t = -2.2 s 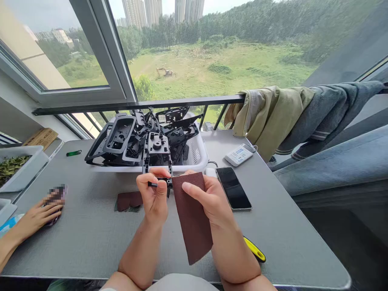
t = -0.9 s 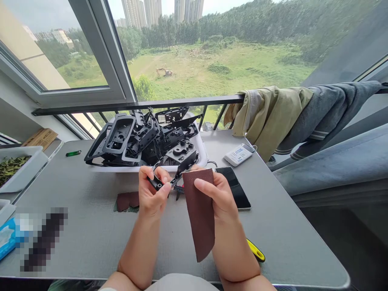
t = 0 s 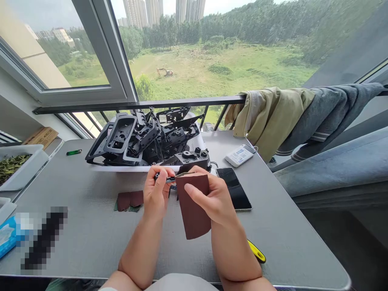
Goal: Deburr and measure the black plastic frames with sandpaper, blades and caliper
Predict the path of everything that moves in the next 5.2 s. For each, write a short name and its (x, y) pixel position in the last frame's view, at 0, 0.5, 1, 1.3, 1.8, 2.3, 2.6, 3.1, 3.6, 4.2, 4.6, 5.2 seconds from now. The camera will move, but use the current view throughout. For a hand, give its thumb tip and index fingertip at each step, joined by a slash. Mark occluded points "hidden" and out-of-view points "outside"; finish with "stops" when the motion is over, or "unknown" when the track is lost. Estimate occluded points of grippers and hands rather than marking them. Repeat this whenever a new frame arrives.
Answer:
black plastic frame: (185, 164) (180, 165) (180, 164) (183, 163) (183, 163) (178, 161) (179, 161) (181, 161) (177, 164) (173, 160) stops
large reddish-brown sandpaper sheet: (194, 206) (194, 203) (197, 210) (202, 206) (202, 206) (195, 210) (197, 211) (200, 213) (197, 210) (193, 209) (197, 207) (199, 209)
left hand: (163, 170)/(167, 177) (158, 178)/(173, 182) (154, 180)/(172, 181) (177, 179)/(169, 180) (179, 179)/(166, 181) (164, 182)/(169, 184) (166, 183)/(170, 186) (176, 182)/(167, 184) (170, 173)/(159, 182) (167, 179)/(166, 185) (173, 186)/(169, 190) (171, 188)/(171, 190)
right hand: (185, 183)/(183, 189) (185, 186)/(177, 188) (185, 190)/(179, 195) (191, 183)/(188, 188) (191, 184)/(191, 193) (185, 189)/(186, 200) (186, 189)/(190, 200) (186, 191)/(192, 204) (186, 187)/(181, 195) (183, 186)/(177, 193) (192, 183)/(191, 192) (191, 185)/(189, 196)

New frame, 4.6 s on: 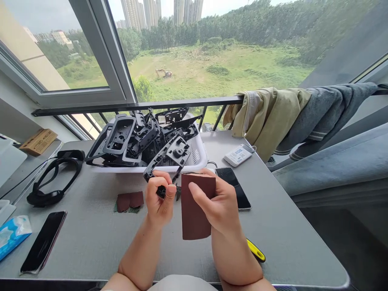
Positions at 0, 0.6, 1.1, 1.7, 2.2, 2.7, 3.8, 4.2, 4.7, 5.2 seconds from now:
black plastic frame: (170, 160) (173, 159) (176, 160) (181, 163) (182, 161) (176, 164) (174, 161) (171, 163) (173, 167) (168, 167)
large reddish-brown sandpaper sheet: (196, 207) (198, 209) (201, 210) (202, 202) (196, 200) (198, 201) (196, 204) (201, 202) (205, 197) (202, 199)
left hand: (172, 186)/(168, 190) (170, 188)/(170, 190) (166, 181)/(160, 186) (159, 171)/(146, 161) (168, 171)/(158, 159) (166, 180)/(169, 165) (169, 182)/(171, 170) (160, 176)/(153, 168) (158, 176)/(143, 158) (171, 177)/(153, 159)
right hand: (191, 183)/(190, 192) (190, 185)/(188, 196) (192, 183)/(195, 193) (199, 179)/(194, 183) (192, 181)/(185, 181) (190, 181)/(186, 185) (186, 182)/(188, 192) (194, 180)/(192, 186) (206, 172)/(205, 181) (197, 175)/(194, 182)

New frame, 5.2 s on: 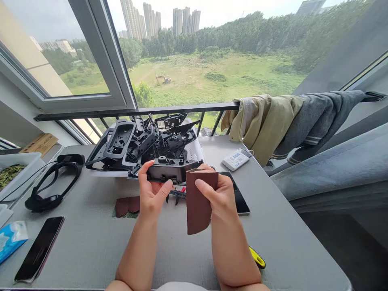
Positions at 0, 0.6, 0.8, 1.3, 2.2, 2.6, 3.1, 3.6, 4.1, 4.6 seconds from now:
black plastic frame: (167, 171) (160, 170) (160, 172) (160, 171) (163, 171) (159, 171) (155, 169) (156, 171) (159, 172) (156, 171)
large reddish-brown sandpaper sheet: (199, 202) (197, 212) (193, 211) (193, 212) (193, 208) (196, 212) (196, 217) (197, 216) (205, 217) (198, 211)
left hand: (170, 181)/(152, 163) (168, 187)/(155, 175) (170, 189)/(162, 180) (171, 190)/(165, 182) (174, 184)/(159, 165) (168, 185)/(162, 167) (169, 190)/(169, 180) (165, 188)/(165, 181) (162, 182)/(158, 176) (176, 189)/(164, 177)
right hand: (195, 179)/(192, 186) (187, 189)/(185, 196) (183, 191)/(178, 196) (184, 190)/(184, 202) (185, 188)/(182, 193) (186, 190)/(187, 196) (182, 193)/(190, 203) (184, 194)/(192, 202) (195, 186)/(198, 195) (190, 185)/(193, 194)

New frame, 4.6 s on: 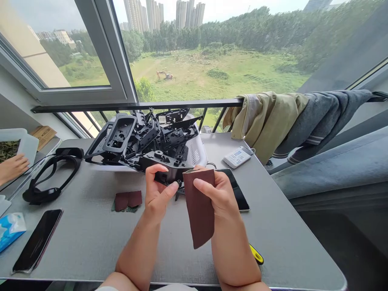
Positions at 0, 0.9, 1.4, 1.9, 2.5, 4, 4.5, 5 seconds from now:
black plastic frame: (158, 165) (152, 168) (164, 175) (154, 206) (160, 194) (155, 191) stops
large reddish-brown sandpaper sheet: (201, 207) (199, 208) (214, 233) (193, 256) (185, 233) (184, 231) (185, 233) (188, 230)
left hand: (178, 184)/(166, 172) (175, 184)/(169, 174) (172, 188)/(166, 181) (167, 219)/(161, 211) (168, 200)/(161, 195) (169, 207)/(157, 206) (168, 207)/(160, 208) (170, 206)/(157, 200)
right hand: (193, 180)/(195, 189) (191, 187)/(197, 200) (198, 200)/(208, 209) (181, 227)/(191, 232) (177, 210)/(180, 214) (178, 213)/(182, 220) (179, 213)/(185, 222) (182, 210)/(186, 218)

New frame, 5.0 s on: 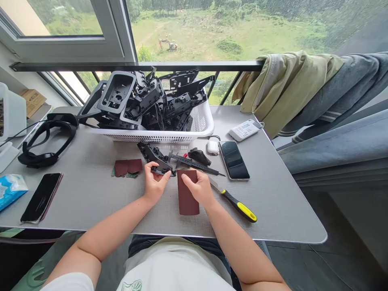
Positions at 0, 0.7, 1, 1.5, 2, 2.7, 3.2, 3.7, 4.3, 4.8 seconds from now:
black plastic frame: (156, 158) (153, 158) (156, 158) (156, 158) (162, 164) (188, 163) (188, 160) (190, 161) (189, 160) (186, 160)
large reddish-brown sandpaper sheet: (188, 192) (185, 195) (185, 197) (188, 196) (193, 198) (193, 194) (185, 195) (183, 199) (183, 200) (186, 195)
left hand: (170, 171)/(158, 166) (170, 170)/(157, 172) (170, 171)/(162, 176) (170, 172)/(165, 174) (166, 177)/(160, 177) (174, 182)/(171, 172) (167, 171)/(165, 172) (170, 174)/(167, 176) (169, 174)/(166, 175) (171, 173)/(160, 174)
right hand: (183, 174)/(186, 182) (179, 180)/(182, 189) (178, 182)/(182, 190) (179, 180)/(186, 188) (184, 175)/(184, 179) (191, 172)/(192, 178) (179, 176)/(180, 181) (178, 182)/(181, 191) (177, 181)/(180, 188) (183, 177)/(187, 186)

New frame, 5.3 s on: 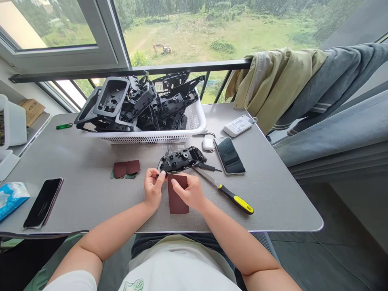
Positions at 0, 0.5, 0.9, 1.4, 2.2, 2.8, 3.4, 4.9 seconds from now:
black plastic frame: (181, 160) (181, 160) (180, 160) (175, 161) (173, 164) (174, 165) (166, 162) (156, 175)
large reddish-brown sandpaper sheet: (178, 194) (181, 193) (181, 193) (192, 185) (182, 195) (183, 198) (190, 189) (183, 197)
left hand: (164, 172)/(157, 175) (164, 171)/(157, 175) (167, 172)/(156, 174) (155, 166)/(149, 170) (166, 176)/(155, 168) (166, 176)/(154, 169) (157, 168)/(142, 163) (171, 179)/(173, 165)
right hand: (173, 180)/(175, 188) (175, 177)/(177, 186) (177, 176)/(179, 182) (193, 165)/(194, 173) (175, 180)/(181, 187) (173, 181)/(184, 188) (190, 168)/(193, 175) (175, 179)/(186, 186)

